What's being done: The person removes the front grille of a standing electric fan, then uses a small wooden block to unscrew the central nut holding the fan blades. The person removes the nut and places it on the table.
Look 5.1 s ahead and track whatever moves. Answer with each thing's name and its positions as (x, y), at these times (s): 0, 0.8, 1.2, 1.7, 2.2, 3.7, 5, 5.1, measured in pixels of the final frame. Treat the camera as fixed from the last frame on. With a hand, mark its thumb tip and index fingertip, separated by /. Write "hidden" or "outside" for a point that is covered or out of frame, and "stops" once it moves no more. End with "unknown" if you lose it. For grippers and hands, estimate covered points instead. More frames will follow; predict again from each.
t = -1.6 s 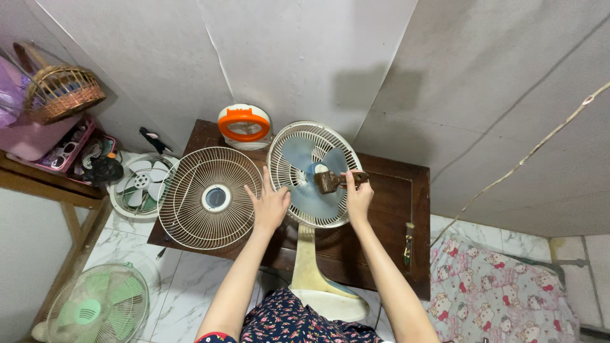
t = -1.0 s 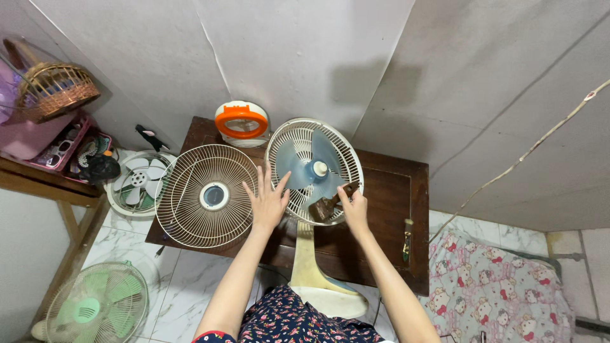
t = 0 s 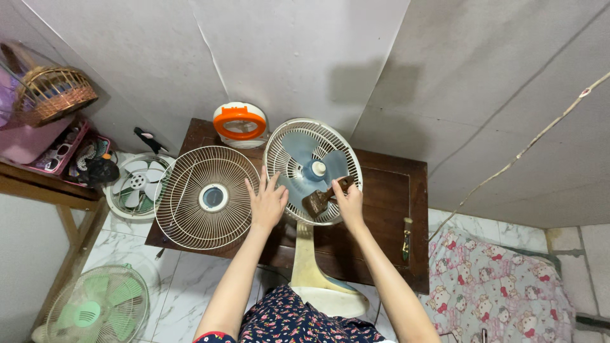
wide brown wooden brush: (325, 197) (325, 200) (335, 181) (325, 185) (329, 193) (324, 201) (330, 194) (332, 195)
left hand: (286, 192)/(282, 194) (285, 192)/(286, 171) (285, 197)/(292, 185) (285, 195)/(288, 177) (290, 199)/(287, 199) (289, 198)/(289, 174) (290, 202)/(290, 190) (290, 201)/(288, 194)
right hand: (334, 182)/(333, 185) (333, 187)/(333, 189) (351, 170)/(350, 170) (332, 176)/(331, 176) (340, 176)/(340, 179) (329, 187)/(332, 189) (336, 176)/(339, 178) (342, 175)/(343, 179)

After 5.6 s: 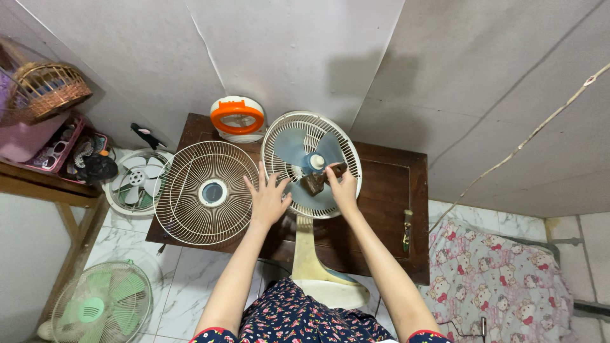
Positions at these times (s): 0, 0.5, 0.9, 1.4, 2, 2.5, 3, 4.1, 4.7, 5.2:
wide brown wooden brush: (321, 179) (317, 192) (330, 170) (321, 174) (342, 184) (328, 176) (323, 194) (337, 182) (370, 181) (389, 197)
cream electric fan with blue blades: (311, 177) (311, 176) (311, 175) (311, 176) (311, 177) (312, 177) (311, 175) (312, 177) (316, 177) (324, 179)
left hand: (289, 195)/(288, 179) (289, 195)/(287, 168) (290, 195)/(291, 181) (291, 190)/(289, 171) (288, 188)/(282, 187) (287, 190)/(284, 189) (286, 188)/(284, 170) (288, 190)/(292, 174) (305, 186)/(303, 171) (317, 187)/(315, 172)
right hand: (328, 168)/(327, 168) (321, 176)/(323, 178) (341, 157)/(340, 160) (326, 164)/(328, 164) (344, 168)/(348, 170) (335, 157)/(339, 160) (327, 172)/(333, 173) (344, 176)/(345, 175) (377, 183)/(379, 177) (395, 198)/(398, 192)

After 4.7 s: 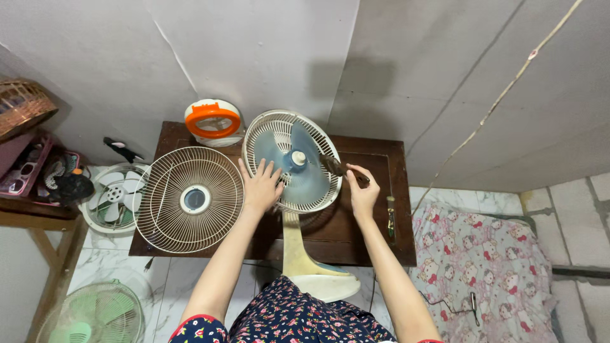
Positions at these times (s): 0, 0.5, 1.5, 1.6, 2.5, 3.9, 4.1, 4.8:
wide brown wooden brush: (341, 171) (357, 185) (374, 203) (374, 205) (367, 203) (373, 199) stops
cream electric fan with blue blades: (292, 173) (299, 174) (300, 172) (299, 171) (295, 170) (304, 177) (302, 176) (305, 169)
left hand: (281, 183)/(278, 169) (293, 183)/(290, 168) (348, 197)/(349, 176) (349, 199)/(350, 178) (350, 207)/(353, 187) (303, 182)/(299, 158) (295, 179)/(290, 156) (294, 174)/(284, 157)
right hand: (349, 172)/(351, 166) (368, 185)/(370, 179) (378, 209)/(377, 202) (378, 211)/(377, 204) (380, 232)/(368, 216) (337, 192)/(339, 175) (330, 188)/(331, 171) (313, 162)/(313, 150)

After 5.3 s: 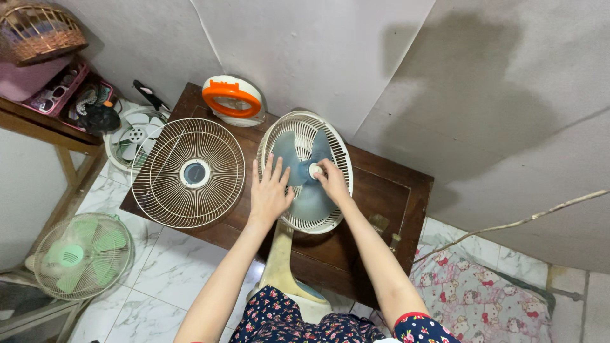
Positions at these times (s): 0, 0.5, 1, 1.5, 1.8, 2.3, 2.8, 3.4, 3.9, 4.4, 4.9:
cream electric fan with blue blades: (304, 185) (302, 184) (302, 184) (302, 186) (302, 186) (300, 184) (298, 183) (294, 183) stops
white fan blade nut: (315, 171) (314, 170) (314, 171) (314, 172) (314, 172) (312, 172) (311, 170) (304, 170) (301, 169) stops
left hand: (290, 189)/(287, 168) (290, 189)/(285, 167) (289, 188)/(285, 167) (290, 189)/(284, 168) (293, 184)/(286, 163) (284, 174)/(280, 153) (282, 172)/(278, 153) (270, 176)/(268, 155) (267, 175)/(265, 156) stops
right hand: (315, 175)/(320, 167) (314, 168)/(319, 161) (313, 176)/(314, 166) (318, 179)/(312, 170) (312, 170)/(320, 167) (312, 177)/(312, 166) (311, 168)/(318, 164) (305, 178)/(301, 165) (300, 175)/(304, 164) (300, 178)/(297, 165) (301, 179)/(295, 165)

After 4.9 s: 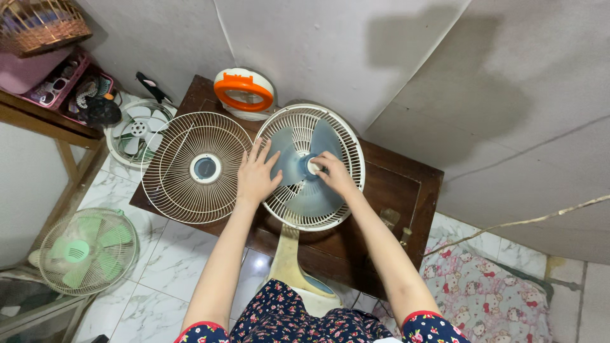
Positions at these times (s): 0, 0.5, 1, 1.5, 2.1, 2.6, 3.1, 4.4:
right hand: (317, 175)/(311, 161) (312, 167)/(321, 164) (316, 152)/(324, 166) (313, 169)/(313, 158) (316, 155)/(326, 162) (310, 162)/(322, 163) (315, 155)/(325, 168) (316, 172)/(317, 157)

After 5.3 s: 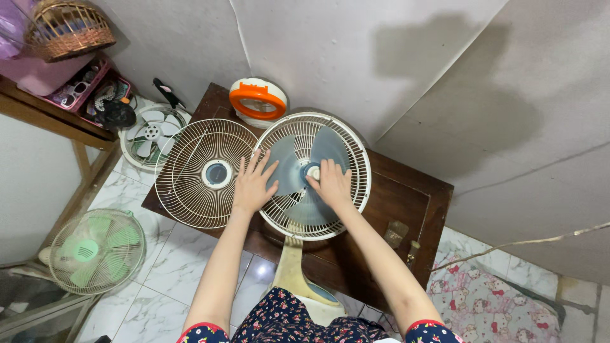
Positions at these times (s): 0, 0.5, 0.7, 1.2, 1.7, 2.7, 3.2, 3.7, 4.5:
right hand: (309, 178)/(323, 169) (310, 176)/(321, 171) (310, 173)/(323, 173) (316, 180)/(315, 168) (308, 178)/(319, 160) (311, 182)/(306, 165) (307, 173)/(318, 171) (310, 181)/(306, 163) (310, 179)/(311, 161)

